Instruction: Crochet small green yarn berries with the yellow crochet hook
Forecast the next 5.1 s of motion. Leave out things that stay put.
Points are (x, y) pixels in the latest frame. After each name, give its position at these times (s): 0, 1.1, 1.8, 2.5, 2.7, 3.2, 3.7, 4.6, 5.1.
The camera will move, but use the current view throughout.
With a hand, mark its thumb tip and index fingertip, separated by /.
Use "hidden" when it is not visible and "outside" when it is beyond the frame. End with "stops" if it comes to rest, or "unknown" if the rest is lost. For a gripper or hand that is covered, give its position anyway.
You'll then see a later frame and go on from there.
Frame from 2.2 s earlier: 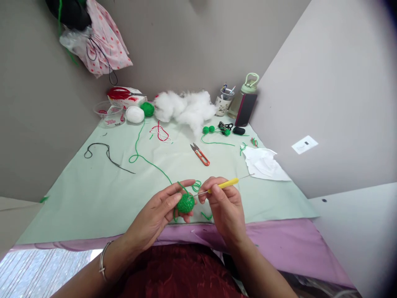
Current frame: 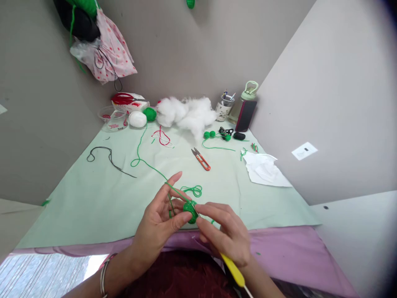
green crocheted berry: (190, 212) (187, 214) (177, 217) (187, 209) (186, 208) (186, 208) (190, 212) (187, 210) (186, 210)
yellow crochet hook: (231, 267) (236, 227) (235, 202) (240, 194) (239, 202) (236, 201) (228, 205) (228, 200) (234, 212)
left hand: (192, 209)/(180, 173) (189, 210)/(189, 180) (181, 199)/(197, 189) (185, 200)/(193, 195) (185, 199)/(193, 197) (184, 198)/(193, 198) (189, 208)/(195, 190) (191, 213)/(184, 176) (189, 210)/(183, 177)
right hand: (198, 229)/(192, 222) (213, 219)/(203, 211) (218, 204)/(209, 206) (223, 190)/(214, 191) (221, 196)/(211, 197) (216, 197)/(207, 199) (208, 203)/(201, 202) (215, 201)/(205, 203) (214, 209)/(201, 209)

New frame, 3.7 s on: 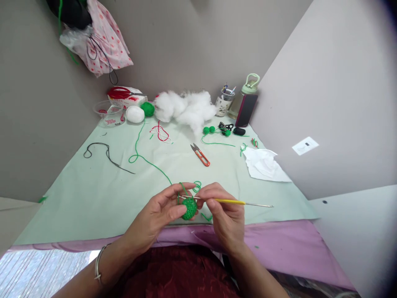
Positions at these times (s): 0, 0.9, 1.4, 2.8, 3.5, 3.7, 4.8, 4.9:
green crocheted berry: (189, 208) (186, 206) (185, 206) (178, 204) (183, 204) (190, 207) (181, 207) (182, 208)
yellow crochet hook: (228, 201) (227, 196) (233, 208) (207, 252) (213, 258) (205, 248) (242, 204) (238, 196)
left hand: (188, 204)/(194, 186) (190, 208)/(182, 172) (188, 206)/(182, 173) (183, 202)/(176, 174) (185, 204)/(177, 175) (191, 207)/(187, 178) (182, 205)/(184, 176) (181, 200)/(189, 182)
right hand: (207, 199)/(200, 198) (215, 197)/(204, 199) (213, 205)/(200, 205) (185, 220)/(177, 213) (190, 219)/(180, 218) (194, 215)/(185, 219) (221, 204)/(212, 204) (220, 196)/(210, 196)

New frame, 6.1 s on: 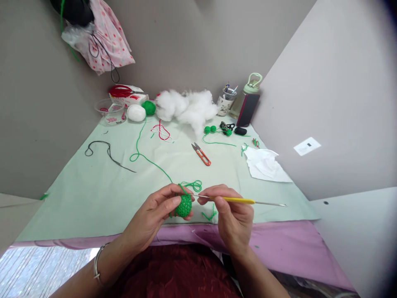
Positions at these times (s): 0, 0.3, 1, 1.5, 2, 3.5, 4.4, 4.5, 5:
green crocheted berry: (183, 206) (185, 207) (184, 204) (186, 204) (184, 207) (175, 208) (177, 195) (181, 202) (173, 195)
yellow crochet hook: (236, 200) (231, 205) (244, 202) (235, 217) (223, 218) (202, 219) (198, 226) (207, 226) (224, 183)
left hand: (184, 195)/(191, 196) (187, 197)/(195, 193) (182, 193)/(190, 192) (186, 199)/(192, 188) (191, 212)/(179, 165) (180, 194)/(182, 169) (183, 193)/(177, 165) (181, 190)/(182, 168) (170, 183)/(180, 167)
right hand: (215, 196)/(205, 195) (209, 199)/(200, 198) (221, 196)/(212, 195) (208, 203)/(201, 198) (196, 207)/(187, 202) (185, 204)/(170, 203) (188, 198)/(176, 193) (191, 199)/(180, 195) (208, 180)/(202, 183)

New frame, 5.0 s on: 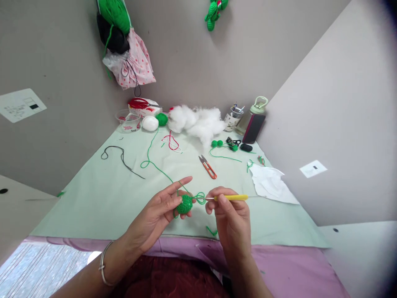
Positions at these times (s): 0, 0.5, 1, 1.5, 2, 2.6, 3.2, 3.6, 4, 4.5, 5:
green crocheted berry: (184, 204) (186, 202) (190, 207) (194, 210) (190, 204) (189, 214) (186, 207) (188, 213) (192, 206) (190, 213) (193, 207)
yellow crochet hook: (234, 198) (241, 202) (220, 216) (223, 199) (223, 199) (209, 237) (235, 207) (217, 218) (218, 216) (222, 203) (209, 221)
left hand: (184, 193)/(191, 178) (185, 193)/(193, 182) (193, 203)/(191, 177) (193, 209)/(195, 179) (197, 205)/(195, 178) (195, 196)/(193, 177) (192, 192)/(193, 181) (194, 194)/(191, 176) (194, 193)/(188, 170) (196, 194)/(192, 174) (196, 194)/(191, 172)
right hand: (219, 193)/(213, 195) (220, 196)/(213, 196) (199, 202)/(190, 195) (206, 193)/(199, 193) (204, 195)/(198, 195) (198, 207)/(189, 201) (211, 198)/(204, 195) (195, 202)/(187, 196) (200, 199)/(191, 196) stops

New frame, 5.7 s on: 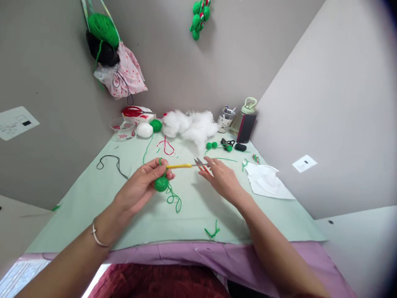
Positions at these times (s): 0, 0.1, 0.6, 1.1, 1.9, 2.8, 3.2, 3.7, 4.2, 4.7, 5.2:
green crocheted berry: (161, 183) (161, 172) (164, 162) (180, 162) (170, 172) (180, 179) (181, 180) (180, 180) (179, 181) stops
yellow crochet hook: (179, 166) (174, 154) (163, 147) (175, 150) (165, 161) (200, 170) (207, 170) (210, 169) (205, 174) (229, 154) (201, 165)
orange thread snips: (202, 167) (203, 166) (205, 153) (197, 162) (189, 172) (186, 196) stops
left hand: (169, 164)/(167, 168) (166, 154)/(163, 157) (168, 147)/(162, 149) (178, 148)/(172, 151) (169, 157)/(164, 160) (189, 165)/(185, 168) (191, 166)/(190, 161) (191, 167)/(188, 164) (191, 168)/(187, 166) (190, 170)/(186, 170) (191, 171)/(191, 177)
right hand: (202, 173)/(202, 162) (202, 172)/(205, 168) (206, 149)/(197, 163) (178, 164)/(177, 171) (184, 176)/(183, 170) (189, 172)/(187, 155) (197, 161)/(192, 158) (199, 159)/(192, 158) (194, 165)/(189, 166) (221, 146)/(209, 152) (193, 168)/(196, 176)

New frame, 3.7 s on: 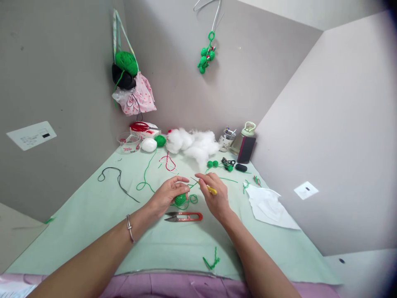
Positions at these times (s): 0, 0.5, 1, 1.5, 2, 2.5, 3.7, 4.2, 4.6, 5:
green crocheted berry: (180, 199) (179, 200) (177, 200) (177, 202) (179, 198) (186, 194) (188, 190) (187, 191) (184, 188) (181, 187)
yellow crochet hook: (211, 190) (206, 195) (230, 176) (202, 185) (215, 176) (215, 175) (209, 178) (209, 179) (214, 179) (204, 184)
left hand: (193, 187)/(189, 183) (192, 188)/(188, 185) (191, 189)/(187, 189) (192, 190)/(192, 197) (189, 187)/(190, 198) (191, 195)/(195, 192) (192, 188)/(195, 186) (189, 184)/(192, 185) (188, 189)/(189, 188) (185, 190)/(188, 187)
right hand: (200, 178)/(194, 177) (196, 184)/(190, 185) (222, 167)/(211, 172) (194, 188)/(197, 196) (206, 175)/(206, 184) (207, 174)/(209, 182) (202, 177)/(204, 185) (203, 177)/(204, 185) (207, 174)/(209, 184) (196, 182)/(202, 195)

